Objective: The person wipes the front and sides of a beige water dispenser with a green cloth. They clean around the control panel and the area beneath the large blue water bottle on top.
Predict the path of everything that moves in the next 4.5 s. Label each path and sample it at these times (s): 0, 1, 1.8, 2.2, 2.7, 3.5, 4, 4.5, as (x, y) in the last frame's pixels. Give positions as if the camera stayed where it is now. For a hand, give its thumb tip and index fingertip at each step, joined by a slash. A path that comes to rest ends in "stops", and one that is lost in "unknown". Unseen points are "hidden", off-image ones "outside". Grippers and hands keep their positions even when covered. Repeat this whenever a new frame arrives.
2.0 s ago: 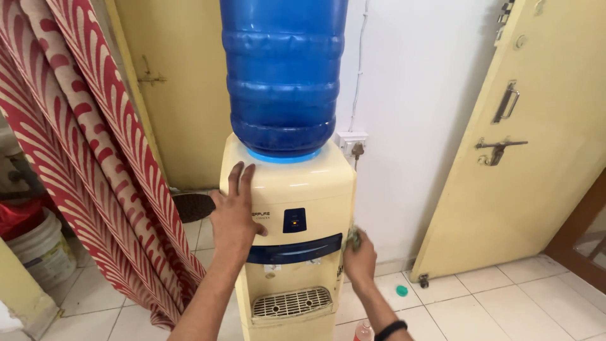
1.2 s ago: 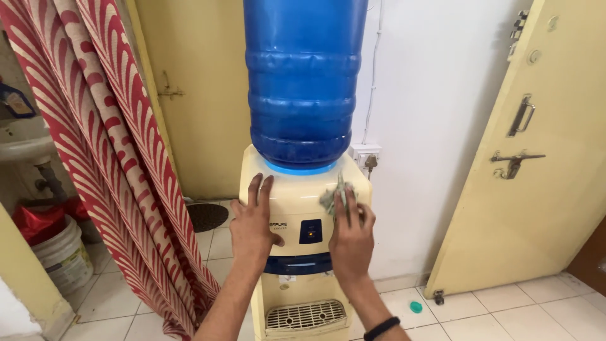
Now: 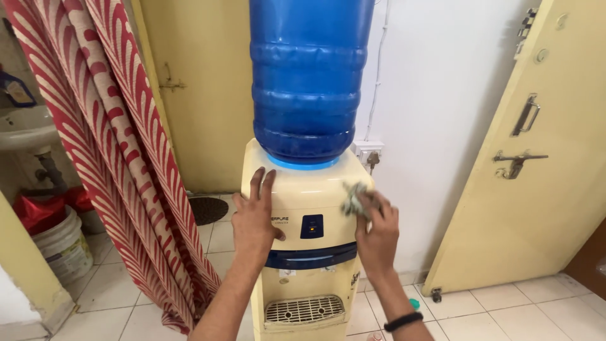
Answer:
green cloth: (355, 199) (334, 176) (355, 172) (294, 182) (334, 183) (264, 185) (258, 185) (279, 227)
left hand: (277, 241)/(269, 172) (276, 243)/(269, 174) (277, 243)/(268, 172) (277, 239)/(271, 172) (276, 241)/(270, 171) (251, 189)/(242, 155) (275, 198)/(267, 165) (298, 260)/(302, 228)
right hand: (359, 216)/(355, 193) (336, 179)/(332, 170) (359, 174)/(359, 166) (293, 193)/(294, 179) (333, 188)/(335, 175) (318, 171)/(317, 174) (321, 173)/(321, 168) (321, 175)/(322, 165)

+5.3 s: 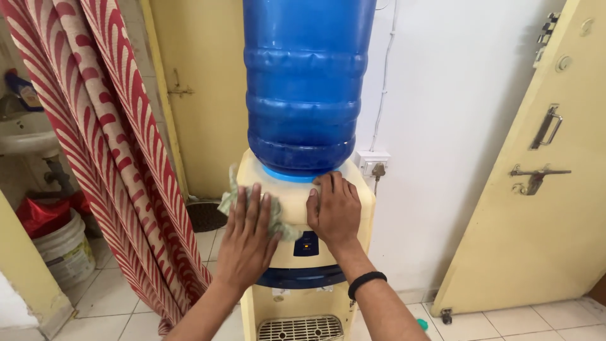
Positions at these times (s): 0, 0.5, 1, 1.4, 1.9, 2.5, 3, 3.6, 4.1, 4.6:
green cloth: (256, 210) (292, 240) (281, 199) (253, 200) (246, 215) (257, 226) (234, 212) (265, 209) (328, 248) (288, 180)
left hand: (280, 235)/(266, 195) (311, 273)/(310, 235) (311, 235)/(305, 195) (250, 200)/(237, 180) (292, 217)/(285, 186) (312, 221)/(302, 189) (273, 185)/(256, 171) (265, 226)/(265, 189) (309, 238)/(313, 219) (278, 212)/(268, 188)
right hand: (314, 191)/(318, 182) (320, 187)/(320, 184) (320, 189)/(320, 183) (322, 188)/(321, 186) (320, 190)/(321, 186) (321, 188)/(324, 187) (323, 188)/(326, 187) (320, 193)/(323, 191) (334, 248)/(336, 239) (296, 204)/(301, 191)

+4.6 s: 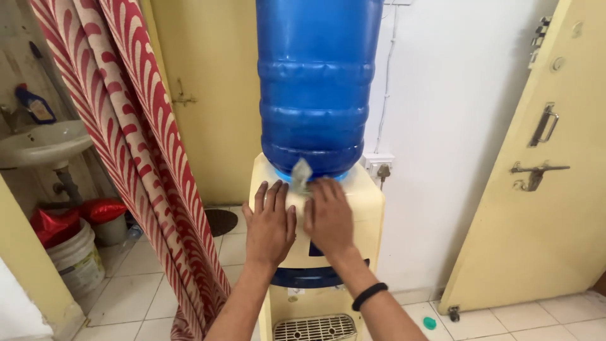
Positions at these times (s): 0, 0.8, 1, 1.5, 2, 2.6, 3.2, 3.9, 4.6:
green cloth: (302, 178) (301, 181) (307, 185) (288, 180) (349, 175) (332, 178) (324, 235) (347, 221) (355, 213)
left hand: (293, 209)/(282, 186) (293, 259)/(280, 188) stops
right hand: (310, 200)/(314, 188) (309, 200)/(311, 187) (320, 203)/(319, 187) (301, 203)/(302, 187) (350, 192)/(351, 182) (341, 202)/(343, 183) (327, 248)/(328, 222) (334, 237)/(359, 210) (341, 231)/(369, 209)

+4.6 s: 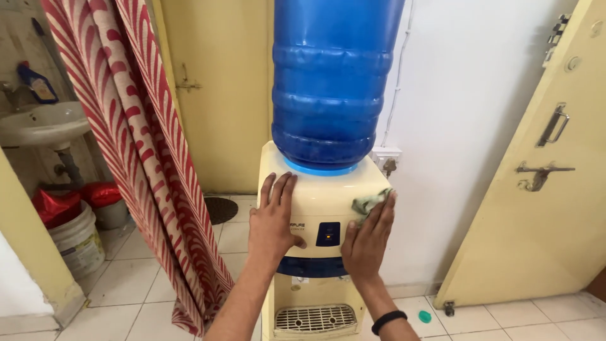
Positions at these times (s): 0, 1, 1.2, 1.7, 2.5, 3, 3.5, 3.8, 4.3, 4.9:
green cloth: (369, 203) (384, 209) (371, 206) (349, 199) (274, 249) (314, 238) (329, 206) (365, 218) (357, 206) (335, 176)
left hand: (303, 249)/(294, 178) (301, 247)/(291, 176) (300, 249)/(290, 177) (309, 207)/(291, 175) (289, 185)/(293, 182) (289, 190)/(294, 178) (303, 236)/(290, 175) (300, 240)/(291, 176) stops
right hand: (354, 220)/(384, 199) (363, 218)/(394, 208) (355, 220)/(388, 202) (335, 217)/(365, 194) (266, 271)/(278, 239) (302, 255)/(319, 225) (322, 229)/(349, 199) (348, 232)/(365, 214) (341, 225)/(363, 196) (342, 199)/(351, 173)

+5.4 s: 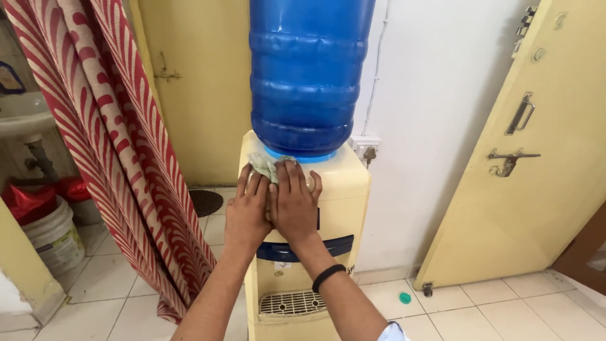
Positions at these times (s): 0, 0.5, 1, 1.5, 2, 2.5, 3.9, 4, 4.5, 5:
green cloth: (268, 168) (342, 154) (282, 174) (277, 173) (325, 166) (277, 173) (277, 170) (283, 173) (286, 170) (337, 165)
left hand: (272, 202)/(267, 178) (280, 231)/(270, 167) (282, 229)/(267, 173) (281, 229)/(268, 176) (280, 231)/(268, 165) (275, 217)/(267, 174) (272, 203)/(268, 168) (282, 226)/(268, 170) stops
right hand: (274, 185)/(280, 163) (350, 172)/(353, 159) (298, 190)/(296, 170) (286, 185)/(289, 167) (339, 183)/(339, 165) (285, 190)/(288, 169) (274, 190)/(282, 169) (285, 191)/(290, 169) (293, 189)/(299, 165) (347, 179)/(350, 163)

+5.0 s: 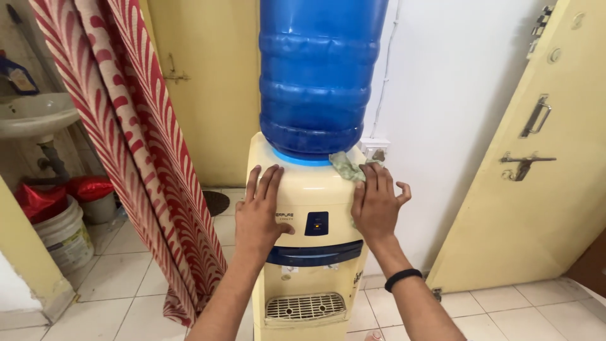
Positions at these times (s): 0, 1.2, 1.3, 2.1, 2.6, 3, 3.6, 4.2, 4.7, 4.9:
green cloth: (347, 168) (299, 176) (324, 173) (341, 171) (292, 178) (329, 169) (335, 173) (318, 173) (290, 176) (327, 172)
right hand: (358, 183)/(361, 166) (302, 193)/(306, 170) (335, 188)/(340, 168) (351, 187)/(357, 168) (296, 198)/(302, 172) (337, 186)/(345, 166) (343, 188)/(351, 169) (328, 188)/(332, 168) (289, 192)/(298, 170) (335, 187)/(342, 167)

